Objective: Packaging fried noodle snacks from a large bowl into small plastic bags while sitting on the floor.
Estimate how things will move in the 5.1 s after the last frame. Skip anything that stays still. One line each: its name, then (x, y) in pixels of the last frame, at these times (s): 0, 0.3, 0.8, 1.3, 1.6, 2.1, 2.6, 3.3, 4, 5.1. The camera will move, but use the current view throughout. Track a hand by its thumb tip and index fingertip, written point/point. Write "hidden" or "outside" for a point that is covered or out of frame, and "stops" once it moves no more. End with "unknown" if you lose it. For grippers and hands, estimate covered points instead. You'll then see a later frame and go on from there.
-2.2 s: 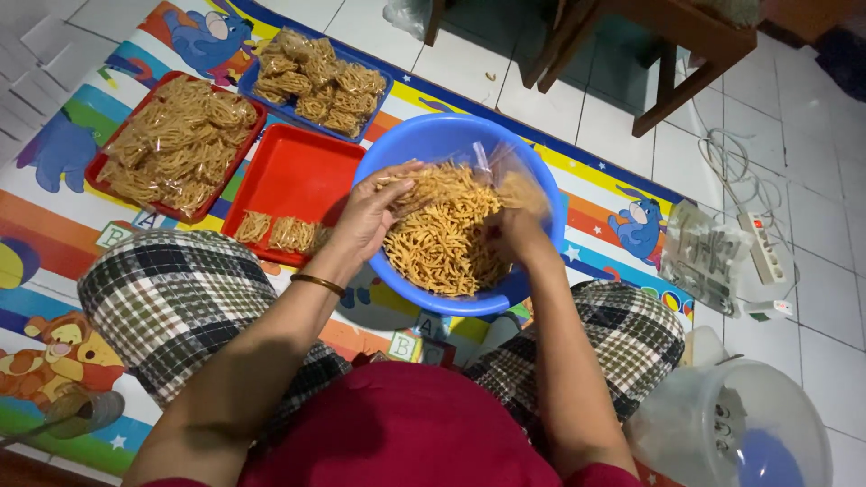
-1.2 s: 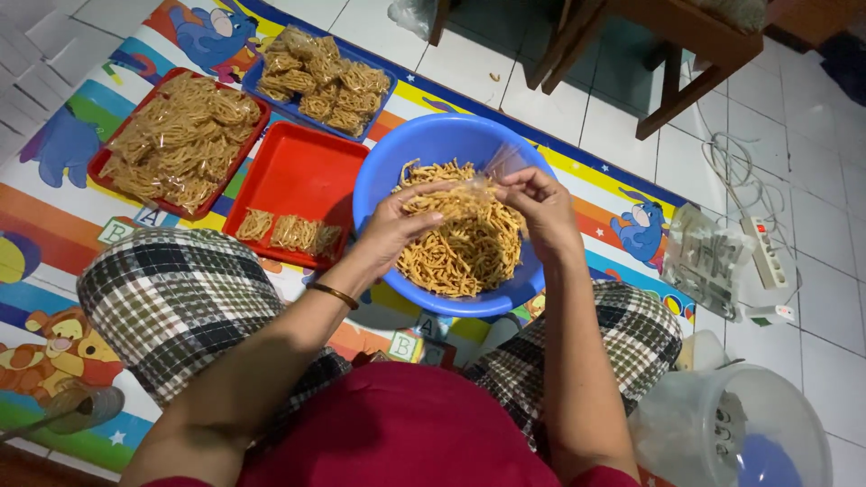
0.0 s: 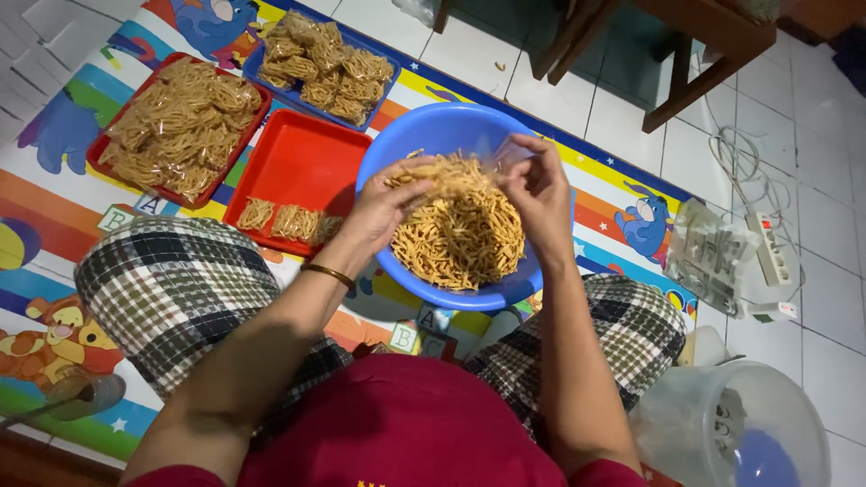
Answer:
small clear plastic bag of fried noodle sticks: (433, 177) (426, 170) (432, 178) (448, 190) (448, 191) (443, 196) (441, 178) (406, 145) (386, 145) (374, 153)
left hand: (428, 186)/(427, 157) (422, 177)/(417, 149) (431, 188)/(427, 161) (440, 204)/(436, 175) (444, 204)/(441, 175) (447, 206)/(447, 179) (440, 196)/(437, 167) (409, 160)/(403, 129) (390, 149)/(380, 123) (378, 150)/(366, 134)
right hand: (491, 178)/(511, 137) (462, 226)/(460, 222) (507, 183)/(512, 173) (487, 182)/(489, 170) (488, 180)/(492, 168) (472, 183)/(465, 183) (499, 182)/(511, 169) (481, 140)/(493, 106) (399, 192)/(422, 165) (416, 238)/(411, 204)

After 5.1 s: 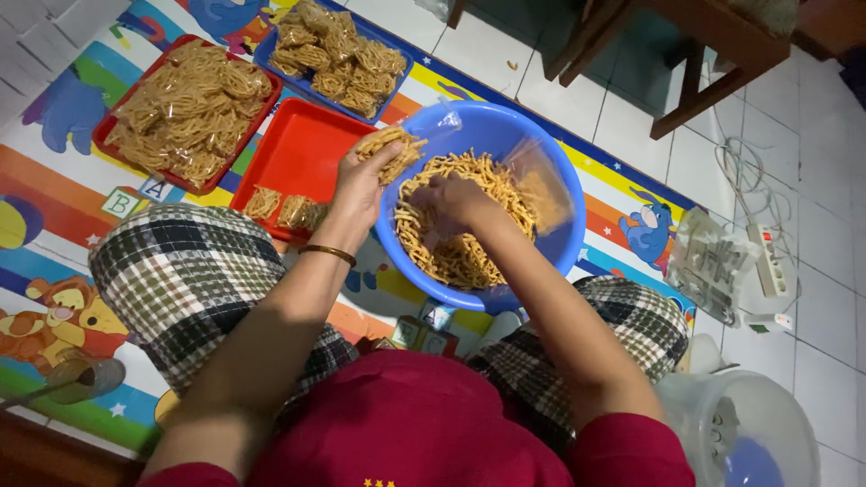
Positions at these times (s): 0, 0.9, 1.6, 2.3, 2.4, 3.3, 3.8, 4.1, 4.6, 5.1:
small clear plastic bag of fried noodle sticks: (395, 149) (419, 159) (459, 180) (477, 206) (477, 205) (474, 204) (472, 208) (469, 206) stops
left hand: (400, 147)/(388, 129) (421, 162)/(412, 140) (458, 196)/(451, 164) (475, 230)/(473, 189) (471, 229)/(469, 189) (470, 222)/(466, 191) (466, 213)/(467, 193) (470, 215)/(472, 190) (458, 198)/(465, 187) (448, 191)/(461, 186)
right hand: (430, 236)/(425, 202) (515, 229)/(511, 221) (546, 182)/(555, 174) (508, 203)/(511, 191) (509, 203)/(510, 193) (498, 198)/(509, 186) (500, 201)/(501, 191) (497, 203)/(499, 198) (523, 195)/(499, 194) (492, 223)/(489, 206)

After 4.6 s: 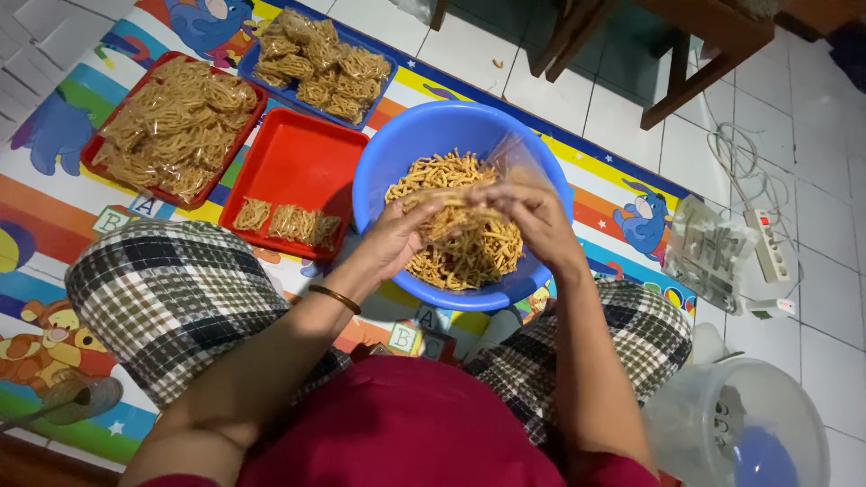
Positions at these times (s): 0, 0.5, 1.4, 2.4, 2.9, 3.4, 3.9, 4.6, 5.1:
small clear plastic bag of fried noodle sticks: (447, 214) (441, 214) (419, 176) (451, 209) (419, 176) (420, 180) (446, 203) (449, 216) (448, 213)
left hand: (436, 203)/(444, 191) (426, 196)/(440, 190) (422, 182)/(415, 165) (445, 201)/(454, 187) (426, 192)/(415, 163) (416, 182)/(412, 164) (417, 180)/(438, 187) (428, 190)/(447, 194) (454, 229)/(450, 197)
right hand: (499, 197)/(476, 198) (469, 227)/(466, 210) (490, 216)/(491, 214) (507, 189)/(516, 176) (494, 242)/(494, 234) (457, 237)/(464, 230) (528, 174)/(532, 161) (486, 201)/(495, 184) (478, 200)/(492, 181)

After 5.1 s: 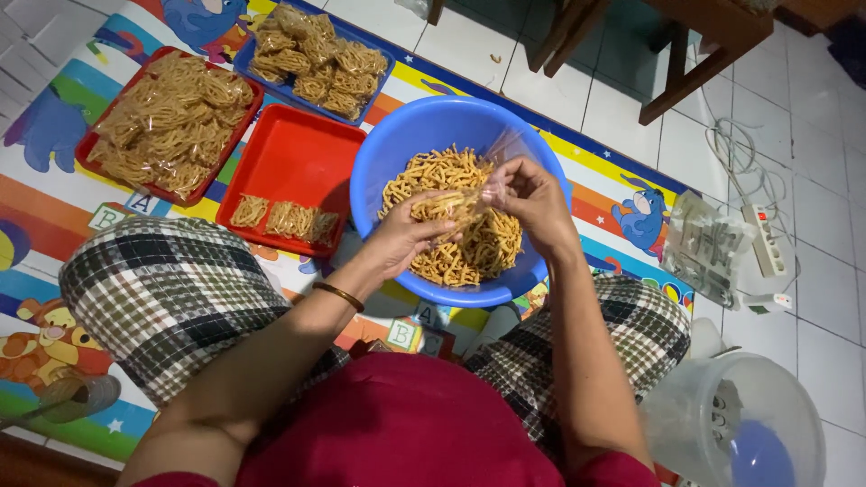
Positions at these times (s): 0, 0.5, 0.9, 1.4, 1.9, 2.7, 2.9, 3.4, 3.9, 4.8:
small clear plastic bag of fried noodle sticks: (447, 210) (448, 210) (444, 210) (450, 217) (458, 216) (441, 181) (430, 182) (456, 210) (451, 230) (429, 186)
left hand: (453, 226)/(449, 194) (450, 222)/(444, 195) (445, 218)/(443, 195) (426, 184)/(465, 187) (439, 228)/(462, 197) (440, 208)/(438, 182) (439, 210)/(433, 186) (450, 246)/(452, 220) (453, 249)/(457, 225) (437, 207)/(435, 185)
right hand: (477, 197)/(491, 178) (472, 192)/(486, 182) (470, 205)/(481, 190) (481, 200)/(480, 196) (503, 203)/(506, 200) (498, 209)/(498, 198) (512, 195)/(506, 185) (525, 166)/(536, 145) (478, 204)/(480, 195) (497, 218)/(491, 212)

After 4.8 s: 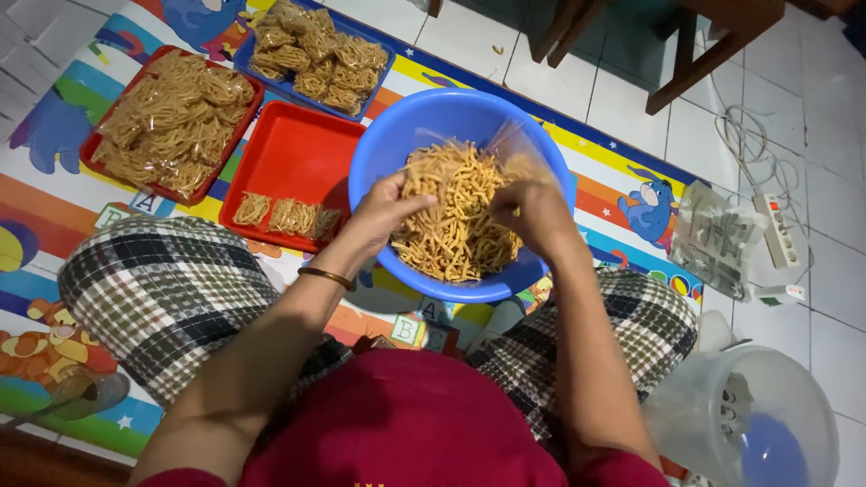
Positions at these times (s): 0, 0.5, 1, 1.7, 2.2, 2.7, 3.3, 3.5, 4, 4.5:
small clear plastic bag of fried noodle sticks: (426, 183) (429, 190) (434, 201) (404, 178) (406, 180) (449, 208) (445, 230) (443, 227) (424, 178) (427, 184)
left hand: (434, 204)/(432, 181) (411, 164)/(436, 170) (417, 173)/(426, 176) (386, 142)/(397, 141) (384, 146)/(399, 143) (454, 240)/(451, 206) (444, 253)/(453, 222) (446, 254)/(456, 221) (433, 204)/(429, 173) (437, 208)/(435, 179)
right hand: (496, 213)/(490, 207) (482, 221)/(480, 210) (508, 187)/(504, 149) (461, 228)/(452, 221) (464, 222)/(459, 211) (503, 179)/(501, 166) (475, 225)/(464, 217) (470, 226)/(460, 209) (496, 206)/(494, 196) (487, 215)/(483, 201)

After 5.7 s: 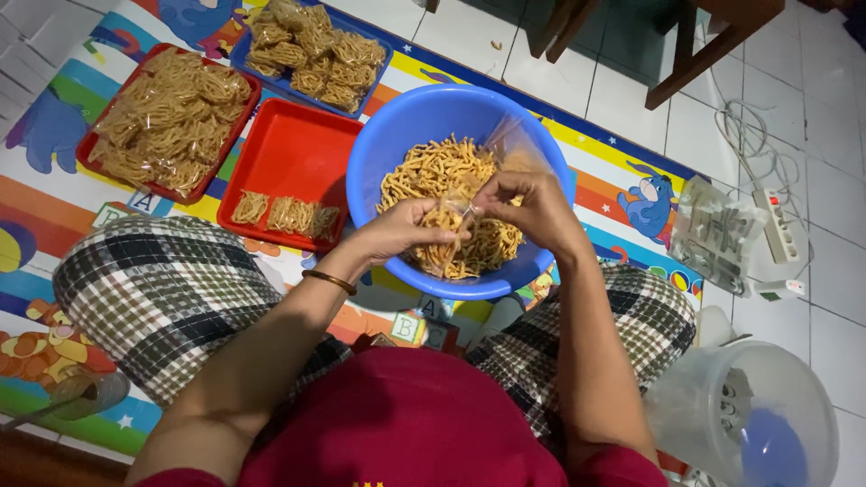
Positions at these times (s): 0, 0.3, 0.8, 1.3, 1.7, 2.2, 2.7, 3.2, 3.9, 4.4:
small clear plastic bag of fried noodle sticks: (447, 226) (446, 224) (451, 225) (446, 232) (441, 234) (408, 172) (410, 171) (442, 210) (446, 226) (446, 235)
left hand: (450, 239)/(459, 213) (452, 241)/(460, 214) (452, 242)/(464, 217) (455, 251)/(465, 227) (458, 243)/(465, 224) (425, 183)/(419, 163) (419, 177)/(415, 170) (444, 235)/(448, 205) (445, 252)/(458, 213) (449, 230)/(457, 214)
right hand: (476, 213)/(474, 207) (479, 203)/(479, 195) (487, 197)/(491, 185) (467, 217)/(466, 211) (468, 240)/(467, 233) (500, 188)/(503, 170) (468, 213)/(472, 204) (504, 157)/(510, 138) (471, 212)/(464, 203) (469, 187)/(476, 222)

